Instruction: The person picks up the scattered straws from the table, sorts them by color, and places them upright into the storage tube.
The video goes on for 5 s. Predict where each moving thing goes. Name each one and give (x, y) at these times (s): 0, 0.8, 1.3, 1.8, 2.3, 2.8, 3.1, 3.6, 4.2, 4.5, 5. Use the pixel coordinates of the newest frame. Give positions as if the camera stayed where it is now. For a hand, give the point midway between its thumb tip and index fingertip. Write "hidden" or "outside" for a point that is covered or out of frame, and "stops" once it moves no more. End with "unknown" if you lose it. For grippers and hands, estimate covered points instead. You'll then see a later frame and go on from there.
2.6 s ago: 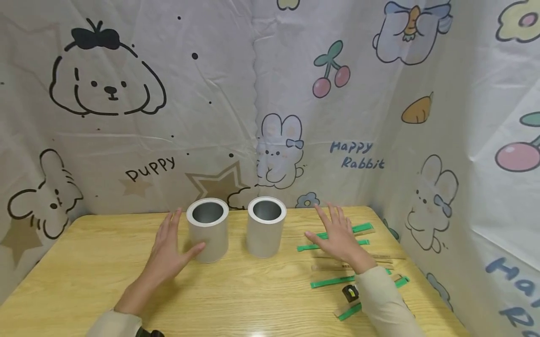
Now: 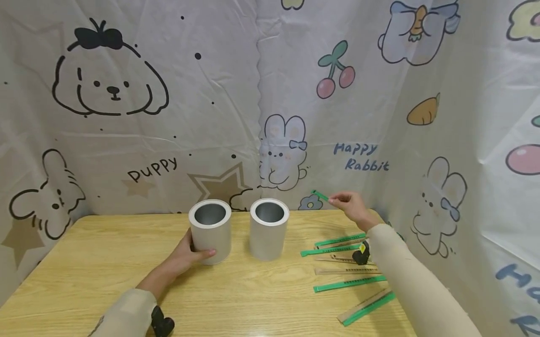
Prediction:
green wrapped straw: (331, 199) (232, 171) (228, 202) stops
green wrapped straw: (345, 240) (345, 240) (345, 240) (345, 240) (348, 240) (348, 240) (345, 227) (315, 164) (234, 183) (230, 203) (230, 203)
right hand: (326, 200) (238, 162) (254, 173) (318, 212) (333, 236) (334, 239) (331, 223) (311, 162) (239, 175) (246, 178) (301, 192)

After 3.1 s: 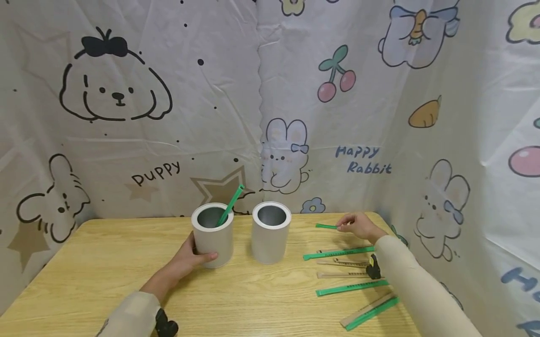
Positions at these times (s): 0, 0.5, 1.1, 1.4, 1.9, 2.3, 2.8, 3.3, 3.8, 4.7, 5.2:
green wrapped straw: (347, 229) (315, 167) (236, 186) (231, 206) stops
green wrapped straw: (339, 253) (339, 253) (339, 253) (339, 253) (339, 253) (339, 253) (342, 253) (344, 245) (315, 173) (192, 214) (192, 214)
right hand: (333, 226) (313, 164) (241, 178) (248, 181) (302, 195) (327, 224) (342, 248) (339, 242) (308, 183) (236, 189) (300, 219)

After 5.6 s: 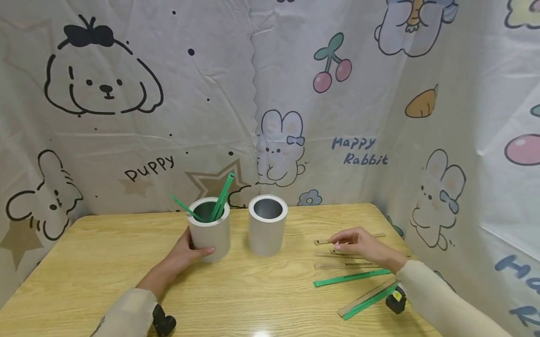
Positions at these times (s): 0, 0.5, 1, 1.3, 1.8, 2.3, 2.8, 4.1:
green wrapped straw: (354, 277) (355, 279) (354, 279) (346, 255) (305, 186) (233, 167) (210, 196) (210, 196)
right hand: (329, 241) (344, 270) (345, 273) (339, 251) (301, 187) (233, 165) (246, 180) (360, 281)

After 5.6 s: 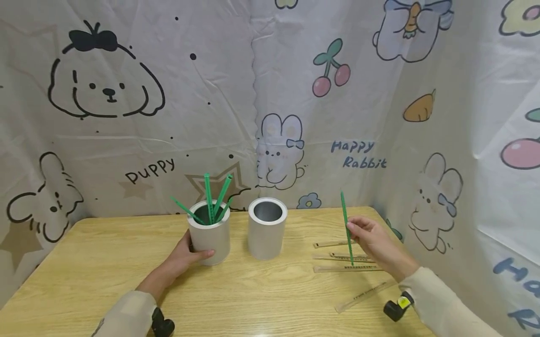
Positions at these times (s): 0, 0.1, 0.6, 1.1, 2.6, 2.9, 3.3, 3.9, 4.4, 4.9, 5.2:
green wrapped straw: (348, 229) (335, 215) (280, 176) (248, 166) (193, 203) stops
left hand: (207, 234) (208, 234) (208, 234) (208, 234) (207, 234) (207, 233) (204, 234) (191, 241) (194, 250) (218, 257) (234, 257)
right hand: (342, 223) (333, 212) (281, 173) (250, 163) (287, 208) (296, 217) (306, 221) (315, 230) (322, 237) (330, 241) (331, 241)

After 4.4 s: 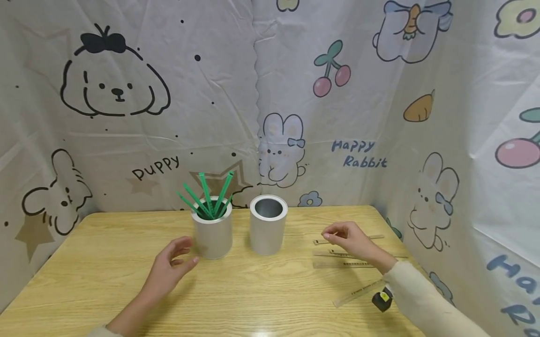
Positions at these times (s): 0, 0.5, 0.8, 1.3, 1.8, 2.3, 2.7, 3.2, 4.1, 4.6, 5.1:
brown paper-wrapped straw: (337, 240) (337, 240) (337, 240) (337, 240) (345, 237) (345, 237) (349, 238) (324, 160) (267, 193) stops
brown paper-wrapped straw: (350, 254) (350, 254) (350, 254) (350, 254) (350, 254) (350, 254) (350, 254) (350, 254) (350, 254) (362, 251) (358, 221)
left hand: (197, 244) (221, 252) (235, 252) (248, 241) (254, 233) (259, 228) stops
right hand: (322, 234) (329, 238) (330, 238) (332, 235) (334, 236) (334, 237) (334, 238) (321, 160) (336, 223) (357, 251) (346, 212)

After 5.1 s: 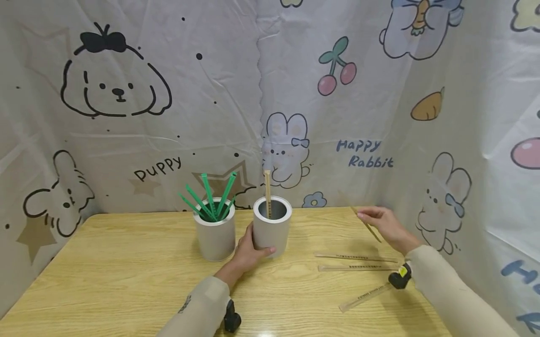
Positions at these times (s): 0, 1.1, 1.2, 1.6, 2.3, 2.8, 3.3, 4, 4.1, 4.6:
brown paper-wrapped straw: (366, 225) (291, 201) stops
brown paper-wrapped straw: (356, 257) (356, 257) (356, 257) (357, 257) (356, 242) (333, 179) (290, 206) stops
right hand: (351, 213) (321, 209) (331, 219) (354, 248) (350, 238) (326, 186) (307, 202) (349, 259) (348, 263) (345, 254)

